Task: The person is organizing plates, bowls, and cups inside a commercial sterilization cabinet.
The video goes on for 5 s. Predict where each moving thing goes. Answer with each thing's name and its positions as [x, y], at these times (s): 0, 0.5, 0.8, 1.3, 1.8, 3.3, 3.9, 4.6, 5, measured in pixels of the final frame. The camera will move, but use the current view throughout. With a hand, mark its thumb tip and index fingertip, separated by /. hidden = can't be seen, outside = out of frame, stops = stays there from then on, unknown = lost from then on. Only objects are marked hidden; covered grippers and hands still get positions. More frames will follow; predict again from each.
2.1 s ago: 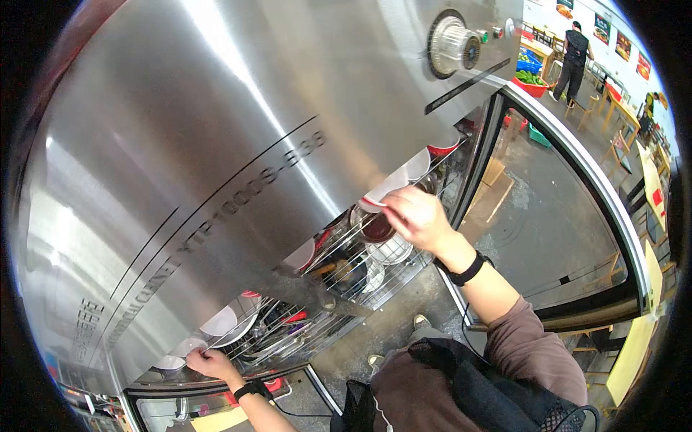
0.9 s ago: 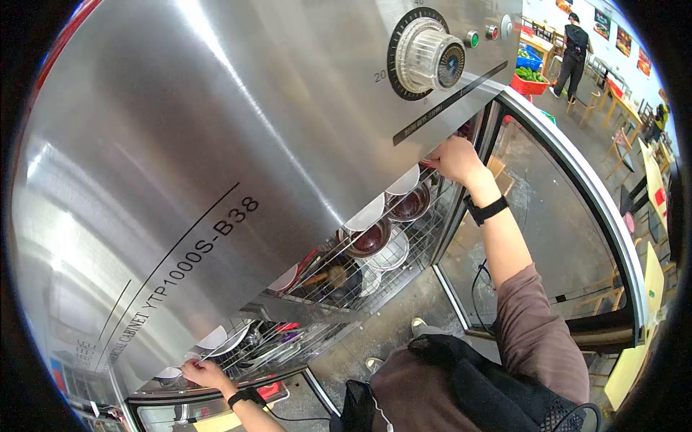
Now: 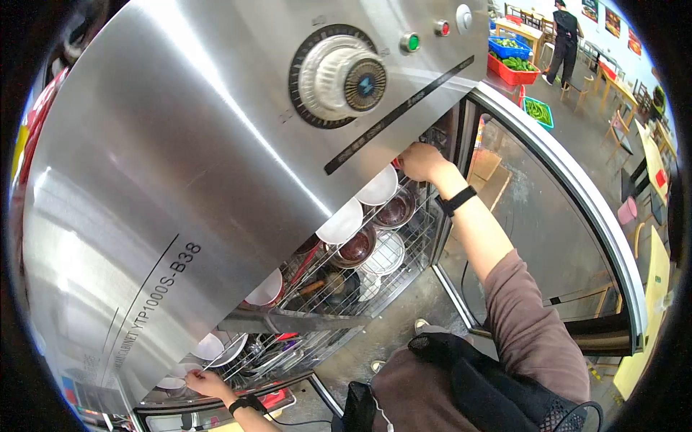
red bowl with white interior: [266, 287] [266, 287] [266, 287] [266, 287] hidden [404, 146] [394, 157] [407, 158] [416, 158]
right hand: [408, 163]/[406, 160] [401, 163]/[386, 155] [408, 163]/[390, 154] [300, 273]/[288, 270] [279, 278]/[267, 276] [407, 172]/[405, 170] [401, 159]/[388, 159] [385, 165]/[378, 159] [290, 227]/[289, 214]

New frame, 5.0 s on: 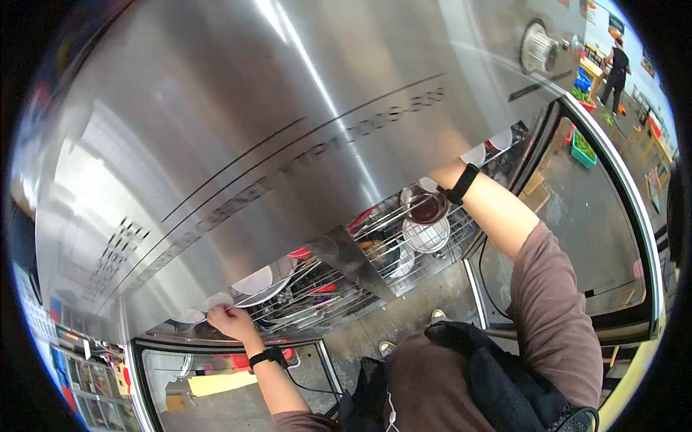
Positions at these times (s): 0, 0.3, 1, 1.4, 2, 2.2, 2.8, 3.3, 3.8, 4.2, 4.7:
red bowl with white interior: hidden hidden hidden [468, 161] [503, 136] [503, 135] [500, 137] hidden hidden hidden [501, 141]
right hand: [396, 164]/[394, 153] [392, 152]/[393, 138] [396, 157]/[395, 141] [450, 173]/[446, 164] [508, 150]/[505, 143] [505, 147]/[506, 147] [485, 151]/[492, 147] [405, 175]/[405, 162] [375, 165]/[374, 151] [383, 165]/[381, 151] [410, 196]/[406, 186]

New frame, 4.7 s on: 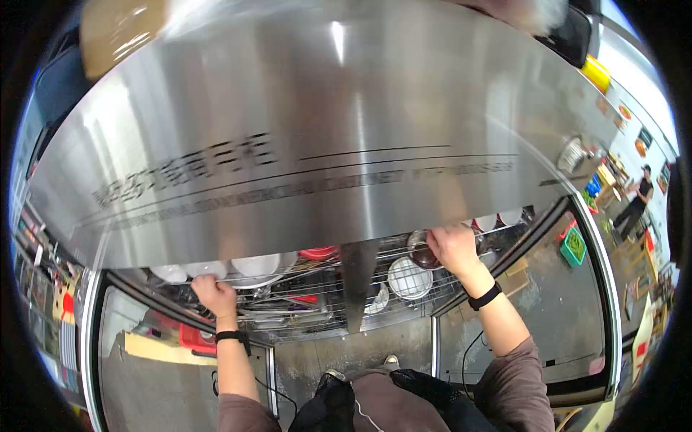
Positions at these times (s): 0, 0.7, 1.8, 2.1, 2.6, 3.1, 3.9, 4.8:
red bowl with white interior: [446, 228] [486, 222] [507, 215] [512, 214] [512, 214] [512, 214] [512, 214] hidden
red bowl with white interior: hidden hidden hidden hidden hidden hidden [489, 218] [511, 215]
right hand: [432, 236]/[433, 226] [487, 228]/[489, 224] [477, 213]/[476, 197] [424, 217]/[418, 201] [403, 205]/[400, 187] [413, 227]/[415, 210] [486, 229]/[489, 224] [478, 222]/[477, 213]

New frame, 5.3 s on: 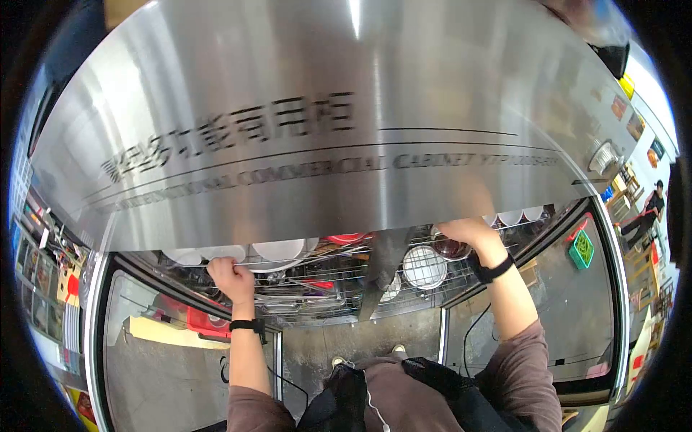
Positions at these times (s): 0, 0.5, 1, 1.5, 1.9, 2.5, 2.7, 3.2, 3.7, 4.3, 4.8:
red bowl with white interior: hidden hidden hidden [512, 218] [545, 210] [538, 211] hidden hidden hidden hidden hidden
right hand: [435, 218]/[433, 203] [420, 184]/[421, 170] [422, 199]/[425, 185] [501, 231]/[506, 226] [533, 223]/[537, 218] [522, 216]/[525, 220] [522, 213]/[525, 219] [437, 224]/[438, 211] [410, 195]/[413, 183] [451, 227]/[454, 223] [512, 225]/[515, 220]

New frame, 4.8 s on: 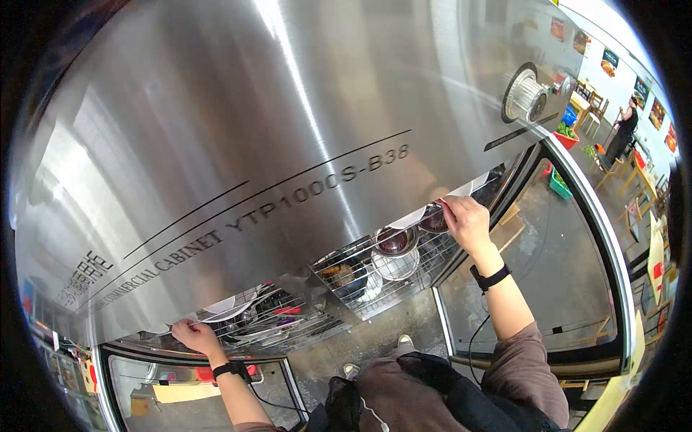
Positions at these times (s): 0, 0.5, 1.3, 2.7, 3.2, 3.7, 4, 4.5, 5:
red bowl with white interior: hidden hidden hidden [387, 228] [410, 216] [406, 220] [406, 218] stops
right hand: [446, 207]/[447, 201] [446, 206]/[449, 201] [425, 212]/[434, 199] [376, 247]/[380, 244] [396, 232]/[400, 226] [391, 235]/[407, 223] [387, 221]/[398, 211] [356, 227]/[354, 215] [327, 237]/[321, 227]

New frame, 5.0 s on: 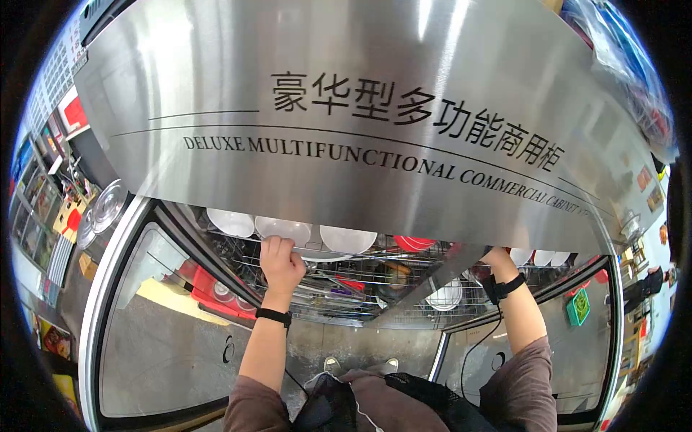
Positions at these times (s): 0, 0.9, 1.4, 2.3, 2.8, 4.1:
left hand: [290, 253]/[292, 245] [291, 255]/[289, 235] [419, 275]/[417, 264] [399, 264]/[395, 260] [405, 266]/[408, 254] [403, 268]/[404, 264]
right hand: [464, 241]/[461, 231] [466, 271]/[471, 261] [470, 279]/[470, 263] stops

